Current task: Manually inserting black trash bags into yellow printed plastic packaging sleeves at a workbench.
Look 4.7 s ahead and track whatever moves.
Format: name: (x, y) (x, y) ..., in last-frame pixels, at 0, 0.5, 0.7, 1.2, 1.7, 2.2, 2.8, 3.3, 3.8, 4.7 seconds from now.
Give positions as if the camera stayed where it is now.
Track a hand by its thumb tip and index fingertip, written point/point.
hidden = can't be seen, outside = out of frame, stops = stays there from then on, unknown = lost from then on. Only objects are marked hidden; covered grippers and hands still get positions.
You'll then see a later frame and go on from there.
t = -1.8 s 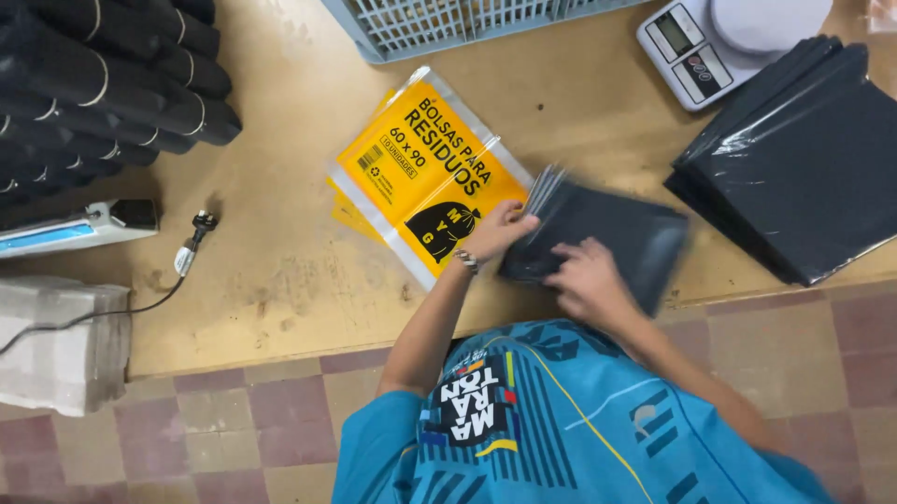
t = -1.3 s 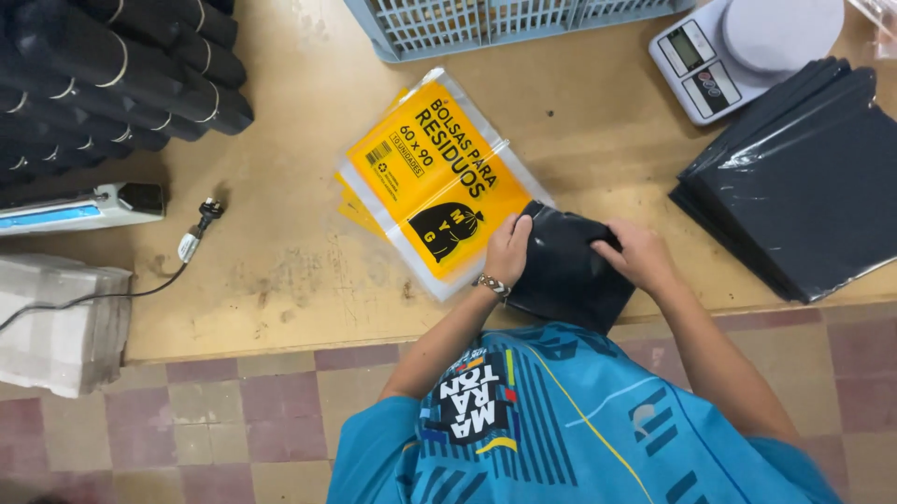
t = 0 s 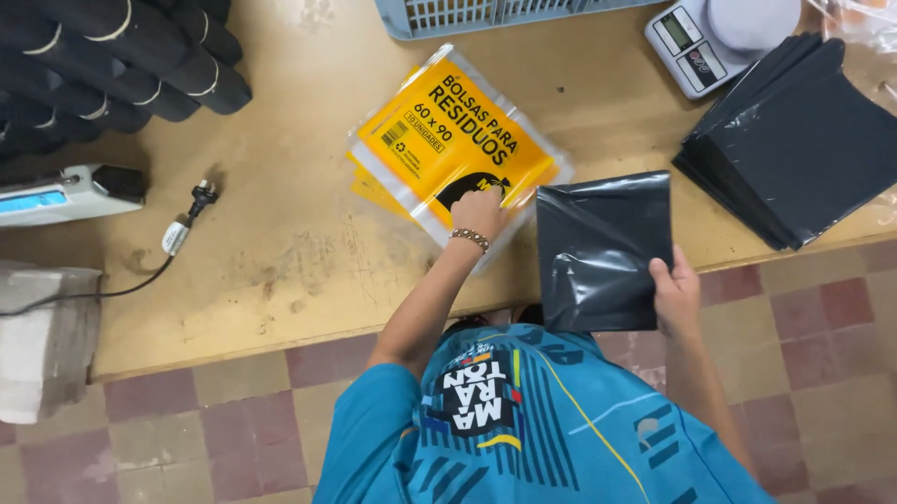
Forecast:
folded black trash bags: (604, 252) (600, 247) (595, 248) (540, 251) (528, 244) (528, 244) hidden hidden hidden hidden
yellow printed plastic sleeve: (455, 151) (457, 148) (459, 149) (459, 151) (451, 152) (485, 161) (476, 139) (300, 182) (319, 237) (319, 237)
folded black trash bags: (802, 147) (802, 147) (802, 147) (802, 147) (802, 147) (802, 147) (802, 147) (802, 147) (830, 149) (621, 226)
yellow printed plastic sleeve: hidden hidden hidden hidden hidden hidden (664, 154) (664, 154) (530, 143) (496, 145)
left hand: (505, 213)/(496, 207) (504, 200)/(503, 202) (504, 199)/(500, 200) (520, 204)/(518, 180) (460, 247)/(451, 240) (479, 258)/(470, 268) (518, 213)/(474, 162) (294, 230)/(291, 225) (541, 225)/(529, 179) (550, 199)/(545, 183)
right hand: (656, 256)/(657, 238) (650, 248)/(649, 231) (647, 244)/(647, 227) (565, 230)/(560, 211) (553, 173)/(559, 172) (582, 206)/(587, 207) (557, 118)/(549, 116) (592, 179)/(593, 167) (744, 174)/(758, 153) (659, 204)/(656, 191)

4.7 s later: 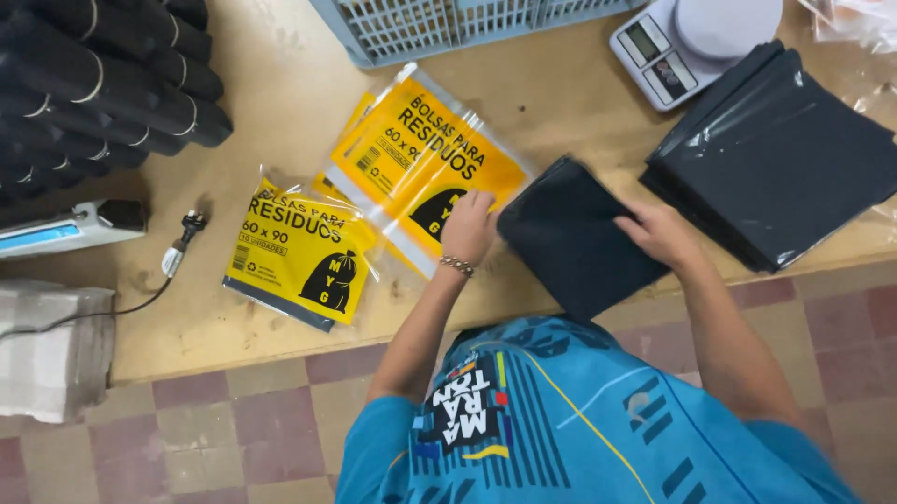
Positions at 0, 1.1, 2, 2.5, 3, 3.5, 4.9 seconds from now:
folded black trash bags: (579, 238) (501, 261) (486, 270) (333, 238) hidden hidden hidden
yellow printed plastic sleeve: (423, 168) (419, 163) (452, 217) (354, 200) (277, 233) (267, 232) (267, 232)
folded black trash bags: (778, 161) (778, 161) (778, 161) (778, 161) (778, 161) (791, 147) (614, 253)
yellow printed plastic sleeve: hidden hidden hidden (453, 183) (453, 183) (436, 158) (436, 144)
left hand: (503, 212)/(497, 196) (476, 206)/(477, 203) (464, 297)/(441, 277) (299, 237)/(275, 209) (359, 261)/(359, 255) (487, 213)/(464, 168) (474, 191)/(475, 191)
right hand: (614, 217)/(613, 203) (512, 214)/(519, 204) (524, 224)/(520, 224) (448, 192)/(446, 187) (523, 183)/(521, 161) (714, 188)/(714, 181) (649, 252)/(644, 225)

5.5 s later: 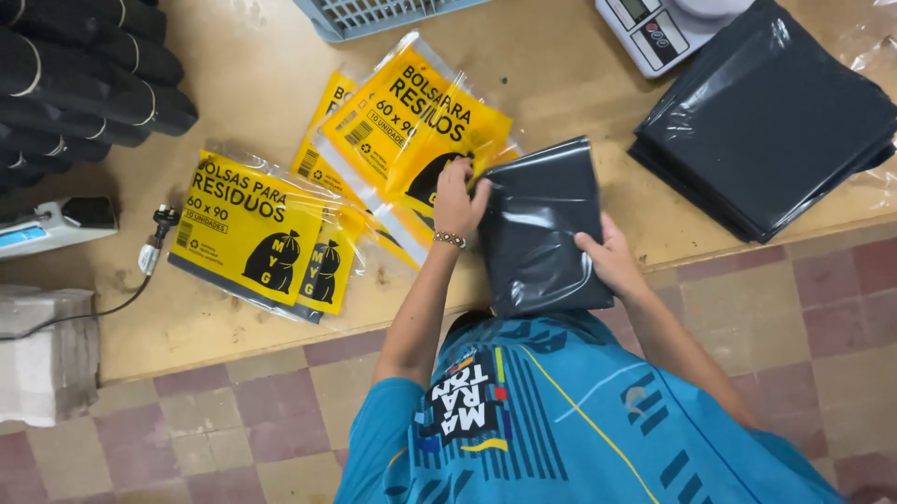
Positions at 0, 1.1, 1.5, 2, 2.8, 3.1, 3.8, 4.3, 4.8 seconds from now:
folded black trash bags: (544, 228) (490, 276) (415, 279) (206, 286) hidden hidden hidden hidden hidden
yellow printed plastic sleeve: (428, 140) (461, 207) (434, 188) (265, 202) (243, 239) stops
folded black trash bags: (768, 119) (768, 119) (768, 119) (768, 119) (774, 111) (730, 136) (581, 232) (586, 219) (511, 232)
yellow printed plastic sleeve: hidden hidden hidden (421, 183) (421, 153) (419, 152) (413, 150) (412, 141) (430, 163)
left hand: (484, 180)/(473, 172) (447, 313)/(446, 300) (443, 279)/(398, 239) (145, 302)/(128, 276) (465, 203)/(443, 166) (465, 202)/(452, 191) (460, 207)/(453, 207) (462, 190)/(460, 193) (472, 192)/(464, 187)
right hand: (574, 234)/(578, 207) (546, 251)/(554, 250) (474, 228)/(476, 238) (470, 211)/(465, 182) (696, 172)/(695, 160) (630, 205)/(622, 199) (590, 236)/(616, 218) (613, 227)/(611, 202) (514, 237)/(515, 223)

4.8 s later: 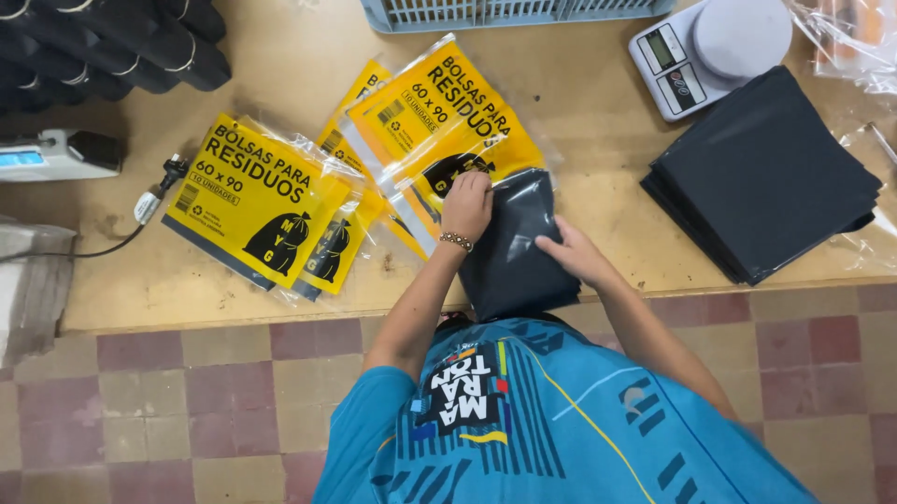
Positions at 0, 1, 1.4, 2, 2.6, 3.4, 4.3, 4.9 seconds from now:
folded black trash bags: (514, 245) (446, 179) (406, 140) hidden hidden hidden hidden hidden
yellow printed plastic sleeve: (455, 161) (489, 210) (402, 119) (237, 193) stops
folded black trash bags: (767, 175) (767, 175) (767, 175) (750, 164) (576, 242) (587, 246) (563, 235) (500, 235)
yellow printed plastic sleeve: hidden (393, 205) (393, 205) (466, 180) (446, 136) (442, 132) (439, 135) (428, 132)
left hand: (494, 192)/(488, 187) (482, 295)/(463, 256) (343, 165)/(333, 158) (461, 233)/(467, 210) (495, 199)/(481, 174) (487, 187)/(485, 189) (489, 182)/(484, 183) (438, 218)/(432, 204)
right hand: (534, 237)/(535, 225) (538, 247)/(534, 256) (622, 210)/(631, 191) (715, 207)/(707, 200) (576, 248)/(588, 222) (617, 243)/(617, 239) (594, 233)/(599, 230) (527, 169)/(542, 156)

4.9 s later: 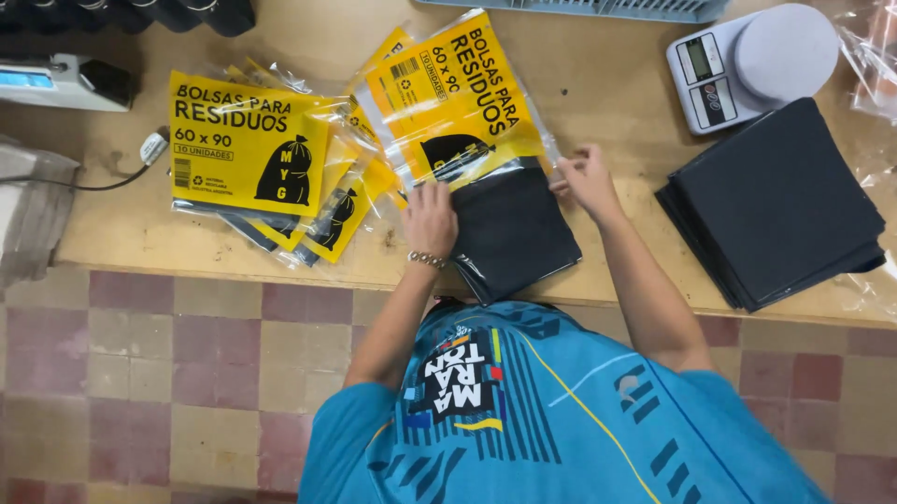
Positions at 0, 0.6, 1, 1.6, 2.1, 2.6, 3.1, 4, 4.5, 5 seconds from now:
folded black trash bags: (512, 228) (509, 271) hidden hidden hidden hidden hidden hidden hidden hidden
yellow printed plastic sleeve: (455, 112) (501, 210) (489, 201) (248, 146) stops
folded black trash bags: (774, 203) (774, 203) (774, 203) (774, 203) (741, 221) (596, 250) (596, 258) (610, 248) (575, 251) (579, 247)
yellow printed plastic sleeve: hidden (444, 123) (444, 123) (444, 123) (444, 123) (469, 124) (475, 128) (469, 124) stops
left hand: (452, 202)/(448, 186) (448, 295)/(445, 284) (417, 222)/(423, 200) (271, 182)/(273, 171) (396, 195)/(388, 184) (494, 195)/(483, 191) (485, 164)/(484, 165) (505, 182)/(505, 185) (504, 176)/(501, 178) (506, 169)/(501, 170)
right hand: (549, 165)/(566, 154) (560, 267)/(567, 272) (553, 236)/(544, 238) (703, 219)/(715, 200) (652, 224)/(657, 208) (615, 246)/(651, 218) (610, 252)/(644, 238) (645, 251)/(651, 235) (615, 253)/(619, 245) (625, 246)/(628, 236)

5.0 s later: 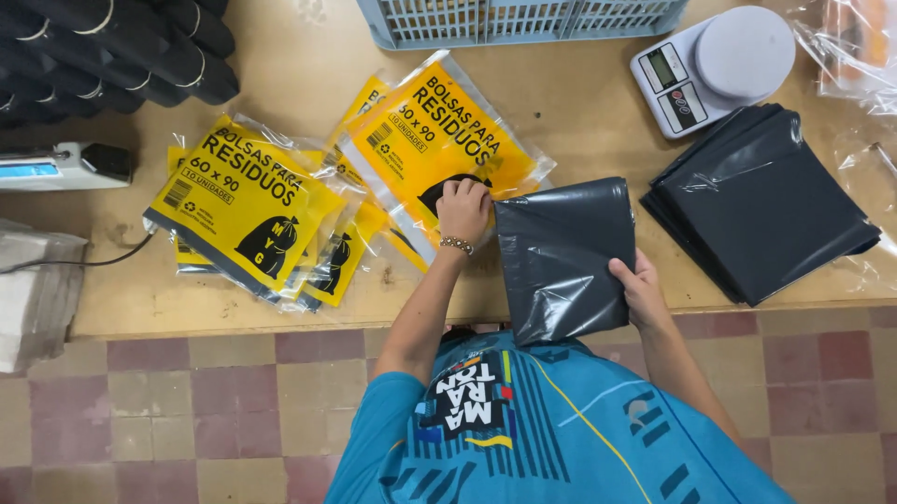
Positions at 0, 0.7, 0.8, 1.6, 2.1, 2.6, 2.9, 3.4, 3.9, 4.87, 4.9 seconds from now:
folded black trash bags: (566, 260) (479, 262) (479, 262) hidden hidden hidden hidden hidden hidden hidden hidden
yellow printed plastic sleeve: (442, 151) (428, 145) (427, 149) (471, 252) (459, 271) (239, 263) (236, 219) (243, 224) (254, 277) (253, 255) (265, 251)
left hand: (488, 193)/(483, 195) (437, 221)/(434, 205) (418, 238)/(409, 220) (449, 342)/(445, 328) (420, 255)/(431, 239) (235, 222)/(246, 203) (197, 185)/(186, 172) (199, 189)/(190, 165) (148, 295)/(125, 296) (188, 289)/(178, 266) (184, 286)/(175, 262)
right hand: (611, 254)/(614, 243) (519, 187)/(532, 180) (513, 176)/(522, 174) (554, 274)/(557, 280) (464, 258)/(472, 264) (244, 251)/(261, 255) (267, 213)/(272, 215) (250, 234)/(283, 217) (318, 287)/(330, 238) (305, 257)/(325, 223) (312, 264)/(328, 230)

